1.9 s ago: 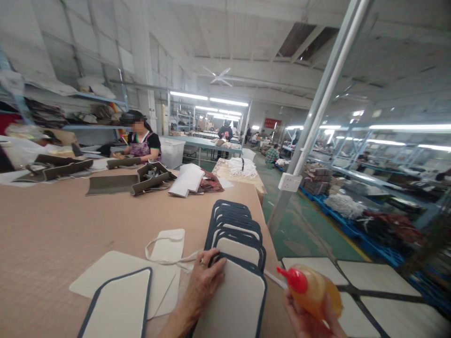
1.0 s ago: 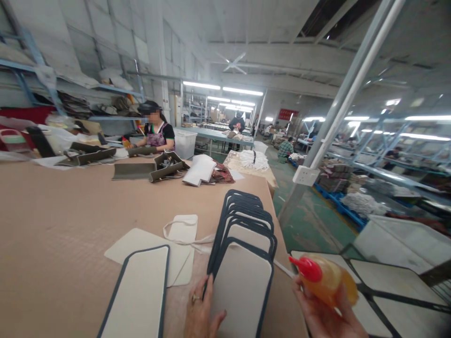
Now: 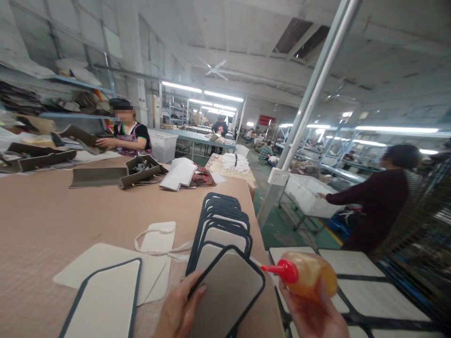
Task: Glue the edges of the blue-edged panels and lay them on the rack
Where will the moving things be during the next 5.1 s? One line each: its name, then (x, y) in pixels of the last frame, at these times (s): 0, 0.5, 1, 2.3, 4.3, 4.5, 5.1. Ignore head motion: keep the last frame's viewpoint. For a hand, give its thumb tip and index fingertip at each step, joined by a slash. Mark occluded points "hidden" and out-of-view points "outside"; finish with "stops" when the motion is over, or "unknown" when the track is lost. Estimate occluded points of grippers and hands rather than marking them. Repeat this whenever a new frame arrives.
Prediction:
blue-edged cream panel: (224, 299) outside outside outside outside outside outside
glue bottle with red nozzle: (307, 275) (350, 317) outside outside hidden hidden outside
left hand: (204, 286)/(210, 271) (213, 320)/(241, 293) outside/(239, 322) outside (193, 317)/(215, 312) (194, 307)/(221, 300) (200, 278)/(220, 263)
right hand: (318, 276)/(306, 263) (369, 327)/(352, 297) outside/(393, 321) outside/(389, 299) unknown

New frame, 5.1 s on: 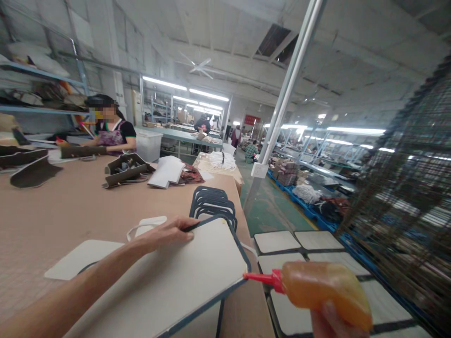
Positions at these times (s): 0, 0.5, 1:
blue-edged cream panel: (166, 284) (186, 283) (189, 282)
glue bottle with red nozzle: (323, 289) (312, 279) (304, 281)
left hand: (195, 240)/(211, 232) (202, 240)/(212, 231) (204, 234)/(209, 222)
right hand: (327, 294)/(329, 281) (310, 284)/(323, 269) (306, 285)/(315, 270)

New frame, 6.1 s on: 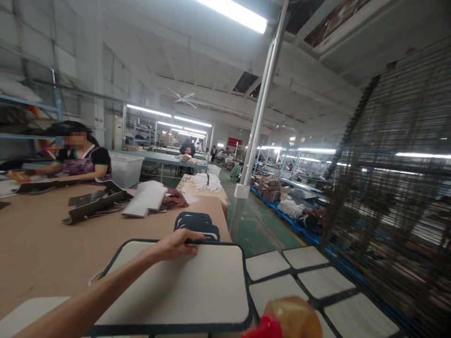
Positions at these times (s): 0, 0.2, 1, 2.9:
blue-edged cream panel: (176, 283) (175, 296) (169, 308) (159, 302)
left hand: (197, 252)/(207, 243) (191, 262)/(204, 254) (186, 271)/(193, 272) (180, 259)/(189, 255)

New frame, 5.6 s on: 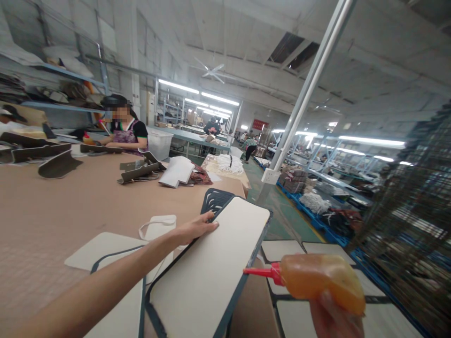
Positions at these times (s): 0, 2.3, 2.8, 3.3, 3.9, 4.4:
blue-edged cream panel: (211, 265) (227, 247) (232, 254) (228, 261) (210, 233) (199, 235)
glue bottle with red nozzle: (319, 280) hidden (276, 292) (297, 263) (330, 306) (277, 315)
left hand: (224, 224)/(219, 221) (232, 219)/(225, 215) (235, 226)/(228, 222) (233, 229)/(228, 225) (190, 218)/(190, 218) (180, 234)/(179, 234)

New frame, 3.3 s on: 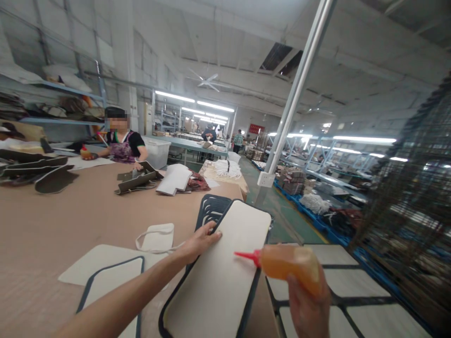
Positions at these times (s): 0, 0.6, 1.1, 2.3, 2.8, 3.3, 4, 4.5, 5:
blue-edged cream panel: (222, 267) (206, 240) (194, 242) (178, 248) (181, 251) (178, 254) (171, 256) (174, 260) (175, 262)
glue bottle with red nozzle: (289, 265) (326, 308) (275, 323) (278, 318) (277, 314) (279, 316) (280, 316) (283, 316) (283, 309)
left hand: (227, 234)/(222, 230) (185, 225)/(184, 225) (175, 242)/(173, 242) (157, 250)/(156, 251) (160, 252)/(160, 252) (157, 253)/(156, 254) (150, 260)/(147, 261) (152, 261)/(150, 263) (156, 255)/(147, 257)
right hand: (287, 273)/(298, 255) (334, 308)/(326, 298) (281, 321)/(281, 322) (285, 316)/(277, 312) (282, 310)/(278, 307) (284, 313)/(282, 309) (284, 317)/(285, 310) (288, 314)/(288, 309) (289, 306)/(288, 298)

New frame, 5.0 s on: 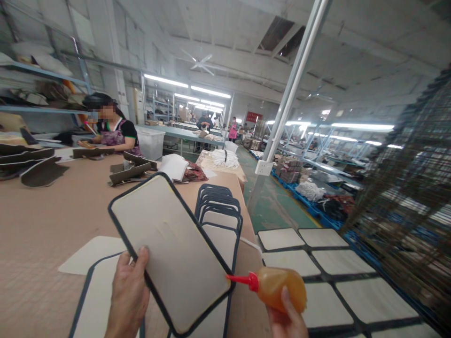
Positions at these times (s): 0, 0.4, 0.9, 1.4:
blue-edged cream panel: (173, 251) (186, 256) (175, 239) (174, 242)
glue bottle with red nozzle: (279, 288) (281, 278) (280, 291) (282, 288)
left hand: (152, 246)/(144, 248) (166, 242)/(157, 243) (155, 233)/(148, 239) (156, 235)/(146, 240)
right hand: (285, 285)/(284, 278) (286, 276)/(284, 268) (285, 290)/(283, 283) (289, 284)/(285, 276)

